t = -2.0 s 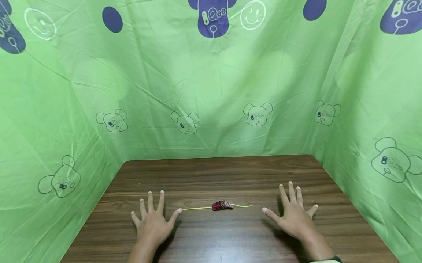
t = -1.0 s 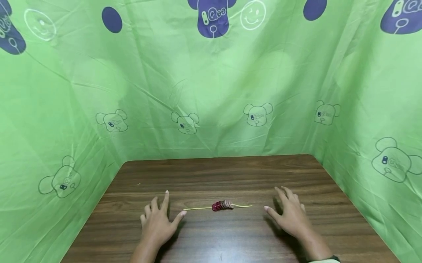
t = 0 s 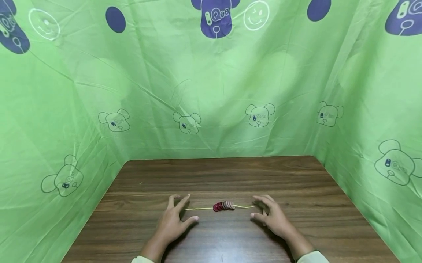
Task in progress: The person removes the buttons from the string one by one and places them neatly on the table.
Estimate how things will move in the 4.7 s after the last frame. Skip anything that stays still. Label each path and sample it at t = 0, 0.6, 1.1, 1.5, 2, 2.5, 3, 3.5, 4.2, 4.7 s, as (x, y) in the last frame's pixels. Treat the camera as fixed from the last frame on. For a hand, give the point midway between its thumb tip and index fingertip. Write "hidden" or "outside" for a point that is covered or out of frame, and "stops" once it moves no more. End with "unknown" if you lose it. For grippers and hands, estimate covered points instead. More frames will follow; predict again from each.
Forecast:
dark red round button: (216, 208) (216, 208) (216, 208) (216, 208) (215, 208) (215, 208) (217, 208) (218, 208) (221, 208) (225, 210)
left hand: (192, 208) (204, 210) (205, 211) (206, 212) (206, 212) (204, 213) (204, 209) (207, 208) (210, 211) (214, 215)
right hand: (252, 207) (241, 209) (236, 209) (235, 210) (234, 211) (234, 210) (235, 206) (235, 203) (225, 212) (225, 213)

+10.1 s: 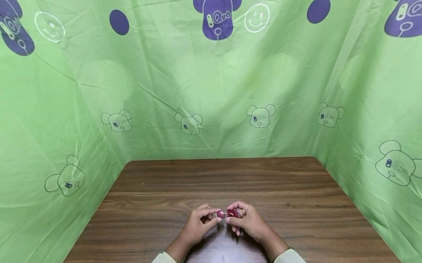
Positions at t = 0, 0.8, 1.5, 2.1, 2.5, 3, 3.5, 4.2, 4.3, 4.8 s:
yellow string with stacked buttons: (233, 213) (240, 211) (246, 208) (245, 208) stops
dark red round button: (221, 214) (216, 211) (209, 203) (206, 199) (202, 195) (200, 192) stops
dark red round button: (230, 213) (236, 210) (242, 207) (241, 207) stops
left hand: (220, 218) (215, 213) (207, 206) (204, 201) (200, 198) (197, 194) stops
right hand: (226, 219) (234, 214) (239, 212) stops

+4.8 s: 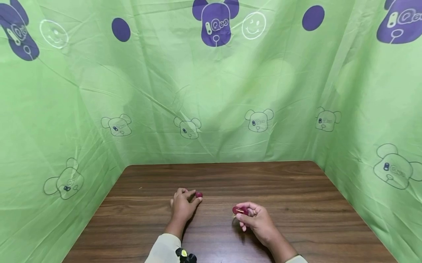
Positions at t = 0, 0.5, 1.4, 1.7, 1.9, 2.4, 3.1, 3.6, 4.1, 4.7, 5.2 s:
yellow string with stacked buttons: (241, 211) (241, 211) (240, 212) (240, 213) (240, 214) (240, 216) (241, 215) (243, 214) (246, 212) (251, 208) (256, 206)
dark red round button: (236, 210) (235, 211) (234, 212) (233, 214) (232, 216) (231, 218) (230, 217) (228, 216) (225, 212) (220, 208) (217, 205)
dark red round button: hidden hidden hidden hidden hidden (239, 216) (240, 214) (243, 213) (246, 211) (251, 207) (256, 205)
left hand: (196, 196) (201, 196) (226, 213) (230, 218) (230, 218) (231, 223) (230, 221) (229, 220) (224, 217) (219, 212) (216, 209)
right hand: (236, 215) (235, 215) (234, 216) (234, 218) (233, 220) (232, 223) (233, 220) (235, 220) (237, 218) (243, 213) (248, 209)

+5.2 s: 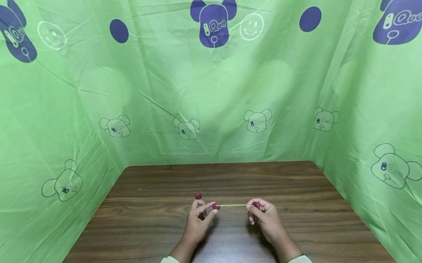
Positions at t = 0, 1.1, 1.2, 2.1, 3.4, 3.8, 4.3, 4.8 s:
yellow string with stacked buttons: (255, 206) (253, 208) (253, 208) (253, 208) (250, 209) (248, 212) stops
dark red round button: (216, 206) (211, 199) stops
dark red round button: (255, 205) (254, 206) (254, 206) (253, 206) (250, 208) (248, 210) (245, 207) (244, 206)
left hand: (215, 209) (210, 201) stops
right hand: (246, 210) (245, 210) (245, 210) (245, 210) (240, 212) (238, 215) (239, 211) (241, 212)

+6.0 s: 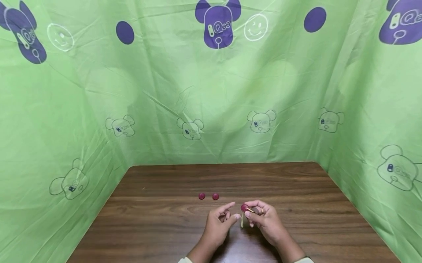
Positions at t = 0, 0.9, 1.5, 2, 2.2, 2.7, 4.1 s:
dark red round button: (245, 208) (243, 210) (241, 213) (239, 213) (239, 213) (237, 212) (230, 207)
left hand: (238, 212) (240, 215) (240, 216) (240, 217) (240, 217) (238, 216) (229, 209)

